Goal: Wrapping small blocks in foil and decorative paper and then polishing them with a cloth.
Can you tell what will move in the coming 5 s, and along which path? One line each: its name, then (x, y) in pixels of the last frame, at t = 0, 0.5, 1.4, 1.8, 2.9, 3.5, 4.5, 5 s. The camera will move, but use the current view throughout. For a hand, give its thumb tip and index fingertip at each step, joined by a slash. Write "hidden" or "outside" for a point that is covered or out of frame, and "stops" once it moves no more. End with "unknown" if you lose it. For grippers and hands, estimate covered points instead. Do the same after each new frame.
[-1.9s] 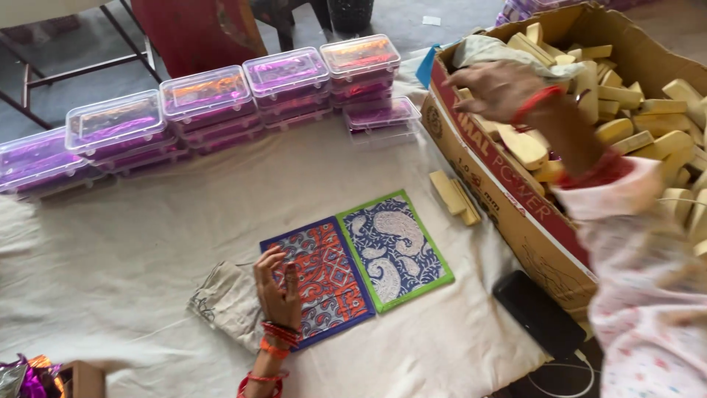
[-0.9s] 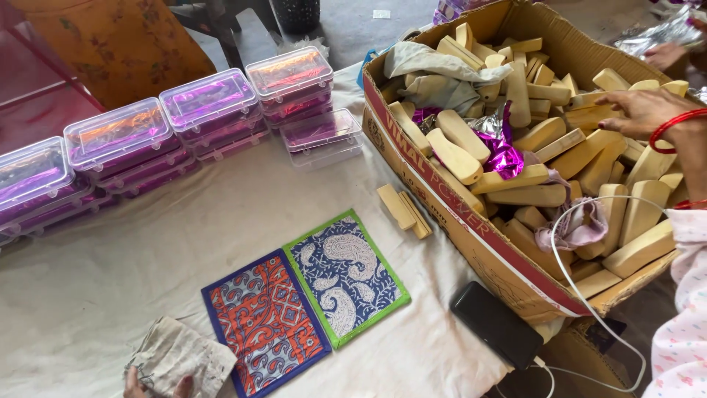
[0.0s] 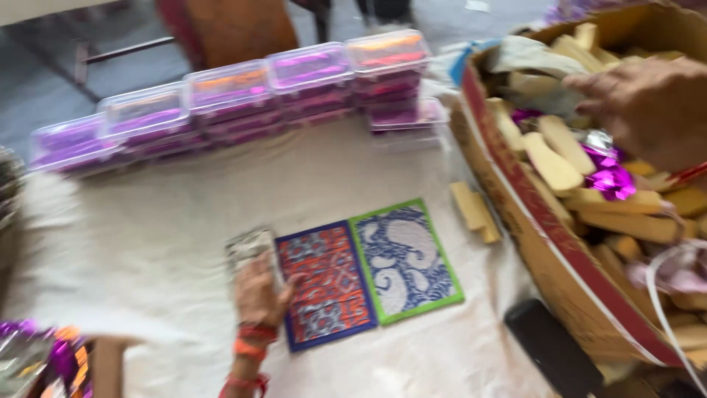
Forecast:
off-white polishing cloth: (253, 256) (258, 245) (311, 240) (326, 224) (323, 247) (355, 256) (337, 248) (321, 242)
small pale wooden block: (467, 207) (465, 201) (461, 193) (419, 194) (327, 240) (356, 222) (344, 265) (324, 279)
left hand: (295, 274)/(263, 249) (266, 257)/(260, 249) (285, 254)/(304, 231) (332, 248)/(334, 224) (327, 261)/(345, 244) (344, 264)/(358, 247) (328, 262)/(349, 241) (318, 257)/(339, 241)
right hand: (585, 116)/(571, 84) (382, 166)/(376, 128) (460, 205)/(463, 178) (420, 189)/(427, 159) (332, 246)/(336, 212) (354, 234)/(361, 201) (348, 270)/(351, 238) (336, 290)/(334, 257)

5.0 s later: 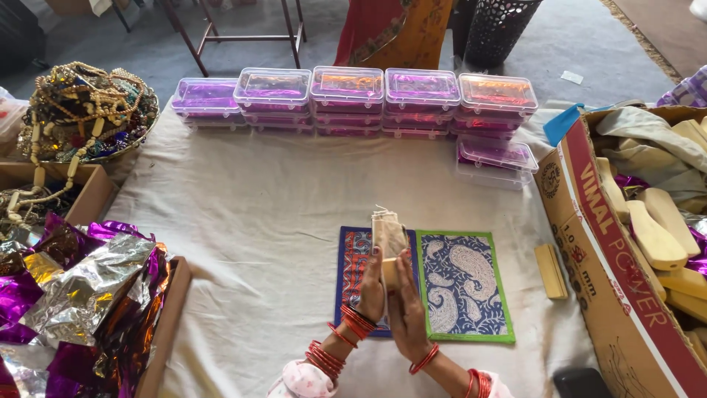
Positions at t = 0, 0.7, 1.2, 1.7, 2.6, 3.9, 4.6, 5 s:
off-white polishing cloth: (388, 243) (398, 253) (392, 244) (397, 248) (430, 279) (432, 279) (425, 275) (393, 246)
small pale wooden block: (390, 276) (405, 272) (396, 272) (395, 275) (445, 252) (451, 251) (445, 253) (394, 278)
left hand: (380, 256)/(401, 247) (386, 268)/(411, 260) (383, 258)/(409, 253) (386, 258)/(409, 253) (413, 283)/(426, 267) (421, 286)/(442, 280) (413, 284)/(432, 275) (377, 256)/(409, 256)
right hand: (396, 291)/(403, 259) (404, 287)/(416, 258) (396, 287)/(408, 256) (397, 287)/(413, 259) (430, 269)/(448, 241) (442, 269)/(461, 242) (437, 269)/(456, 242) (399, 301)/(405, 268)

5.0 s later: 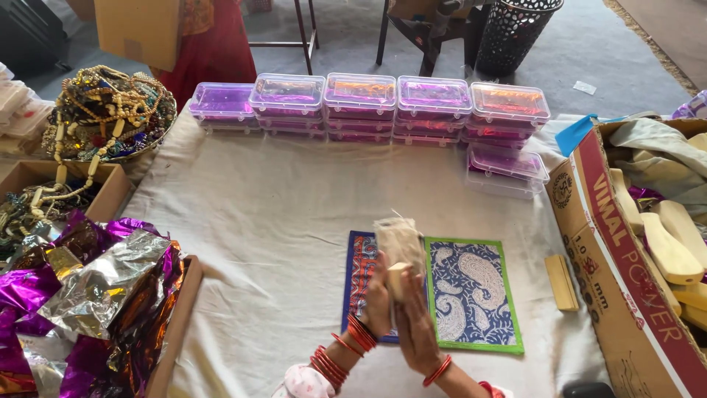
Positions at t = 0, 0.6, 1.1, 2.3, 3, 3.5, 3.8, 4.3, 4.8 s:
off-white polishing cloth: (399, 252) (408, 281) (422, 281) (434, 278) (416, 263) (457, 262) (431, 220) (420, 229) (433, 236)
small pale wooden block: (399, 284) (457, 260) (440, 256) (453, 243) (426, 260) (486, 238) (438, 256) (427, 262) (445, 254)
left hand: (382, 261)/(414, 263) (389, 264)/(421, 263) (410, 283)/(429, 272) (424, 281)/(441, 269) (406, 276)/(429, 267) (453, 261)/(471, 255) (416, 225)/(446, 224) (413, 245)/(433, 240) (427, 257)/(445, 244)
right hand: (403, 308)/(411, 275) (446, 269)/(473, 242) (426, 276)/(441, 247) (441, 262)/(461, 233) (418, 283)/(441, 249) (472, 263)/(494, 234) (438, 278)/(446, 249) (430, 282)/(440, 251) (441, 282)/(450, 252)

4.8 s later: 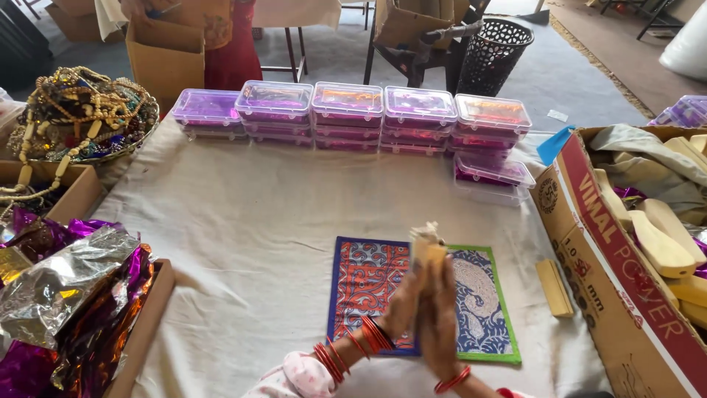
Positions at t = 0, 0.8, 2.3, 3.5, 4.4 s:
small pale wooden block: (434, 266) (444, 267) (431, 266) (432, 269) (409, 294)
left hand: (417, 273)/(433, 261) (412, 269)/(440, 268) (405, 263)/(431, 262) (406, 256)/(434, 260) (397, 253)/(431, 256)
right hand: (431, 295)/(440, 264) (435, 298)/(447, 265) (429, 299)/(440, 265) (429, 301)/(449, 265) (415, 312)/(421, 276)

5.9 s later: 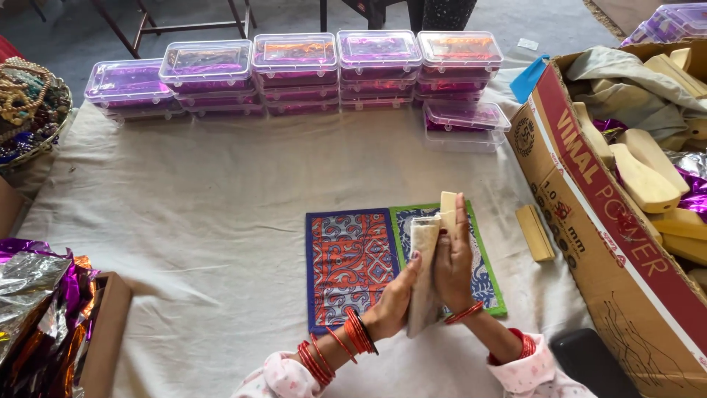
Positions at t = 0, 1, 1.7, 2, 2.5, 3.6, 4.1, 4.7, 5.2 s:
off-white polishing cloth: (423, 269) (385, 220) (375, 220) (416, 261) (415, 257) (408, 242) (385, 223) (390, 223) (379, 215)
small pale wooden block: (449, 217) (382, 243) (381, 253) (442, 218) (440, 219) (425, 218) (403, 227) (407, 230) (384, 246)
left hand: (409, 252)/(437, 251) (360, 217)/(394, 213) (357, 221)/(389, 215) (405, 257)/(428, 248) (415, 258)/(432, 247) (401, 251)/(417, 231) (377, 237)/(404, 228) (377, 233)/(411, 225) (358, 219)/(394, 216)
right hand: (441, 234)/(458, 199) (388, 277)/(383, 243) (386, 282)/(392, 243) (432, 242)/(454, 208) (428, 245)/(449, 207) (414, 256)/(427, 217) (394, 269)/(394, 234) (402, 268)/(399, 233) (384, 287)/(381, 249)

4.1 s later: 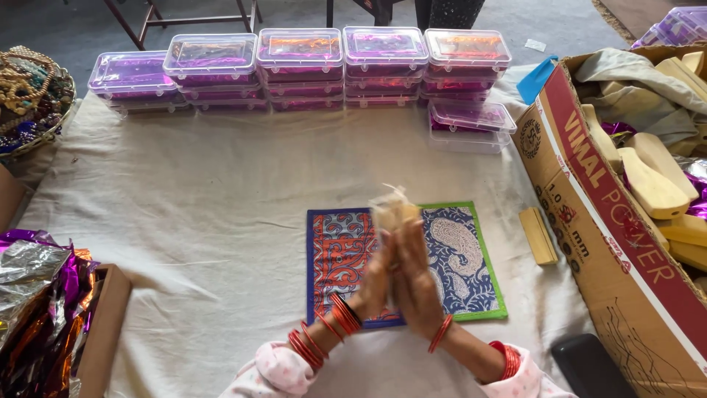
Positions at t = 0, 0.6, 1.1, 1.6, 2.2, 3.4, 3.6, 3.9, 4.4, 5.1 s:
off-white polishing cloth: (389, 221) (394, 222) (383, 214) (382, 216) (379, 218) (378, 215) (377, 220) (404, 251) (403, 252) (423, 261)
small pale wooden block: (408, 227) (412, 229) (388, 245) (388, 257) (391, 249) (391, 237) (393, 227) (453, 208) (428, 220) (456, 198)
left hand: (381, 235)/(408, 227) (380, 231)/(415, 225) (362, 217)/(398, 215) (362, 220)/(402, 224) (360, 217)/(400, 216) (360, 215)/(394, 212) (366, 221)/(398, 218) (382, 231)/(419, 232) (392, 250)/(412, 238) (401, 236)/(433, 242)
right hand: (397, 268)/(398, 233) (406, 267)/(404, 232) (386, 285)/(385, 248) (394, 286)/(405, 246) (399, 276)/(405, 238) (397, 264)/(398, 231) (397, 261)/(399, 226) (442, 230)/(472, 195) (411, 252)/(416, 219) (455, 225)/(459, 192)

